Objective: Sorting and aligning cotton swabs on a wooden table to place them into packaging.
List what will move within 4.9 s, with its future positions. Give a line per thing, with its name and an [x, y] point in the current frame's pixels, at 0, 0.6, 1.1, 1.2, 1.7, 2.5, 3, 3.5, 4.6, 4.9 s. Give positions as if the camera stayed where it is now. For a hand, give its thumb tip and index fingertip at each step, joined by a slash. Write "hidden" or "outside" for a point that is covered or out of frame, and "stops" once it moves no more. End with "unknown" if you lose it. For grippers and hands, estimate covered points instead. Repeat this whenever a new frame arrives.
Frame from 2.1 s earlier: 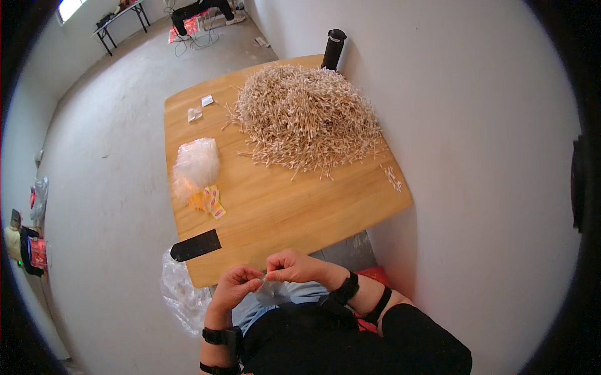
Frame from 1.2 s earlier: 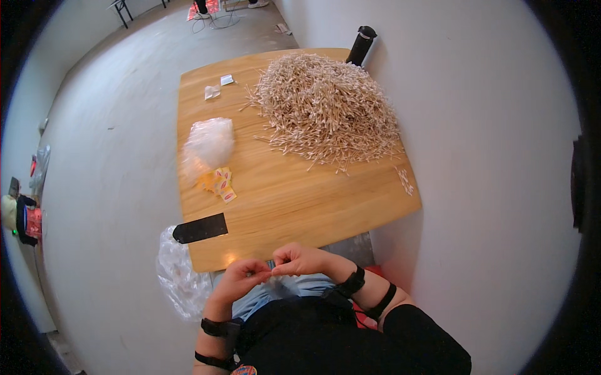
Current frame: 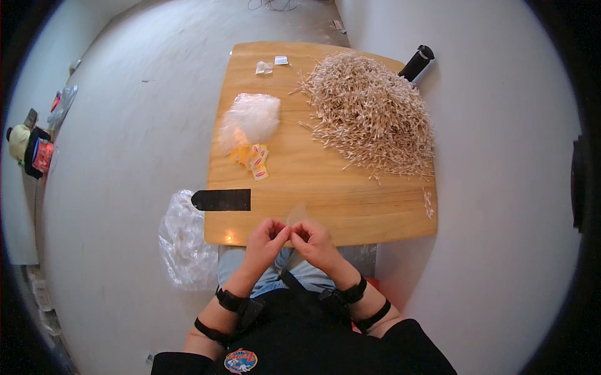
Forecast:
small clear plastic bag: [297, 217] [299, 215] [288, 220] [288, 220] [284, 219] [251, 224] [193, 203] [193, 197] [205, 196] [208, 197]
left hand: [288, 228]/[285, 230] [291, 227]/[290, 229] [292, 226]/[289, 226] [292, 227]/[290, 226] [287, 228]/[286, 229] [259, 229]/[249, 213] [201, 210]/[194, 194] [195, 204]/[193, 188] [213, 208]/[220, 180] [210, 211]/[218, 183]
right hand: [290, 234]/[290, 232] [296, 230]/[297, 229] [295, 225]/[297, 223] [294, 225]/[296, 224] [297, 225]/[294, 222] [270, 220]/[267, 213] [311, 200]/[309, 196] [309, 200]/[308, 196] stops

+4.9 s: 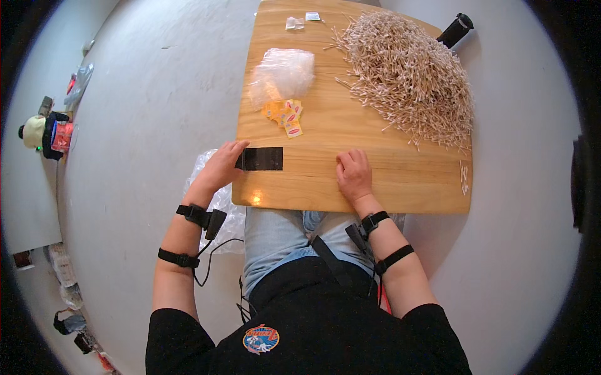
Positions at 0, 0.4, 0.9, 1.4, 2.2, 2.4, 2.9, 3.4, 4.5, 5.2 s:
row of cotton swabs: hidden hidden hidden hidden hidden hidden hidden hidden [352, 158] [341, 168]
left hand: [238, 172]/[247, 143] [252, 171]/[255, 143] [327, 165]/[325, 141] [344, 141]/[335, 121] [345, 146]/[338, 126] [344, 145]/[336, 126] [345, 146]/[338, 127] [347, 144]/[339, 126] [338, 155]/[337, 152] [328, 167]/[327, 163]
right hand: [341, 164]/[341, 159] [340, 165]/[339, 159] [398, 129]/[413, 118] [366, 148]/[372, 130] [389, 108]/[383, 95] [394, 113]/[389, 100] [395, 78]/[403, 59] [372, 102]/[368, 94] [368, 177]/[368, 163] [355, 167]/[361, 156]

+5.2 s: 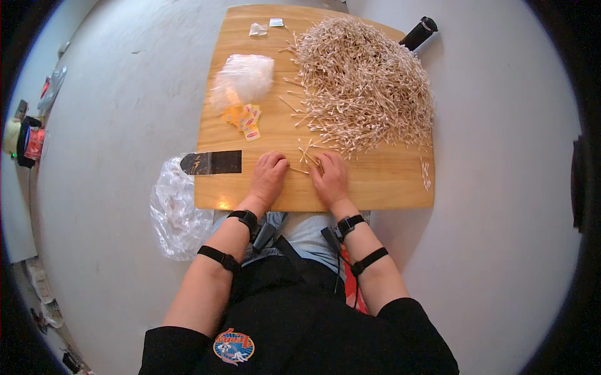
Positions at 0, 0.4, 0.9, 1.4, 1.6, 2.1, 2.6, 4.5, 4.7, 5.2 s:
row of cotton swabs: [300, 169] [284, 160] [295, 163] [297, 167] [297, 165] [294, 166] [293, 165] [291, 169] [283, 169] [296, 172]
left hand: [286, 168]/[286, 164] [276, 161]/[276, 153] [284, 161]/[283, 143] [292, 169]/[291, 155] [289, 166]/[288, 152] [289, 166]/[288, 152] [286, 162]/[285, 148] [283, 167]/[282, 161] [278, 162]/[275, 154] [288, 166]/[286, 154]
right hand: [313, 167]/[318, 157] [291, 161]/[298, 159] [304, 157]/[308, 154] [326, 176]/[330, 174] [314, 162]/[318, 160] [302, 165]/[307, 163] [305, 162]/[309, 162] [304, 152]/[305, 149] [287, 156]/[287, 153] [322, 160]/[324, 158]

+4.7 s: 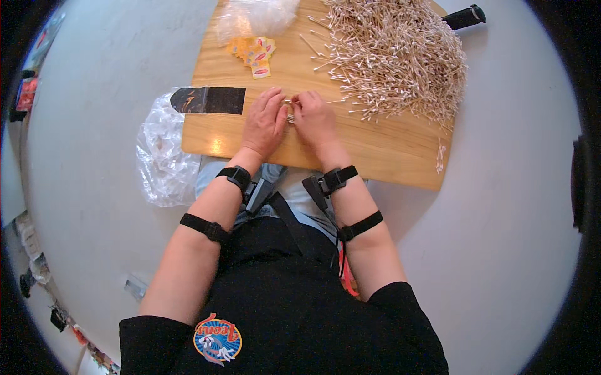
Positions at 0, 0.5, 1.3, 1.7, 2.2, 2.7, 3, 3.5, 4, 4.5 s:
row of cotton swabs: [290, 117] [305, 122] stops
left hand: [287, 108]/[284, 98] [297, 114]/[297, 101] [294, 113]/[295, 95] [295, 117]/[294, 109] [295, 116]/[294, 109] [292, 111]/[289, 100] [294, 114]/[294, 103] [295, 113]/[292, 96] [293, 113]/[293, 102] [295, 114]/[294, 106]
right hand: [297, 103]/[297, 100] [336, 114]/[339, 112] [329, 115]/[330, 112] [360, 119]/[361, 114] [323, 104]/[323, 99] [364, 86]/[365, 79] [371, 106]/[377, 92] [341, 118]/[345, 104] [323, 105]/[325, 102] [350, 120]/[356, 121]

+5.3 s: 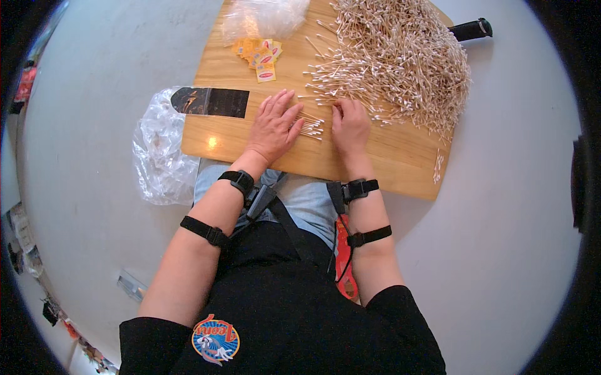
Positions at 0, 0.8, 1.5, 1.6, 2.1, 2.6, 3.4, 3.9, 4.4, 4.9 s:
left hand: [301, 121]/[299, 105] [300, 120]/[297, 109] [299, 118]/[298, 105] [298, 118]/[299, 106] [300, 120]/[301, 109] [298, 119]/[299, 105] [282, 101]/[289, 87] [294, 113]/[288, 87] [295, 130]/[292, 94] [287, 108]/[287, 88]
right hand: [335, 107]/[337, 105] [329, 103]/[330, 100] [325, 115]/[327, 112] [332, 117]/[334, 114] [357, 118]/[358, 116] [330, 132]/[331, 127] [323, 117]/[323, 104] [328, 112]/[319, 99] [337, 117]/[327, 105] [322, 113]/[316, 99]

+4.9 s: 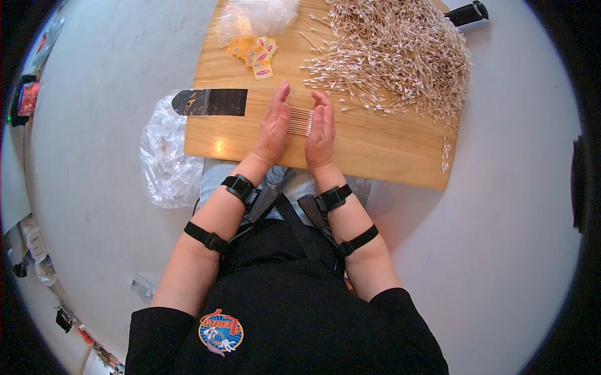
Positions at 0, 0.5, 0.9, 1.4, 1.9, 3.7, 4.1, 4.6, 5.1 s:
row of cotton swabs: [299, 122] [304, 122] [304, 123] [305, 124] [305, 123] [304, 122] [265, 112] [236, 102] hidden
left hand: [286, 103]/[286, 84] [301, 121]/[303, 96] unknown
right hand: [321, 107]/[315, 93] [324, 129]/[320, 135] [321, 130]/[317, 136] [321, 128]/[317, 132] [321, 128]/[317, 130] [301, 132]/[311, 104] [272, 124]/[279, 94] [243, 115]/[247, 85] unknown

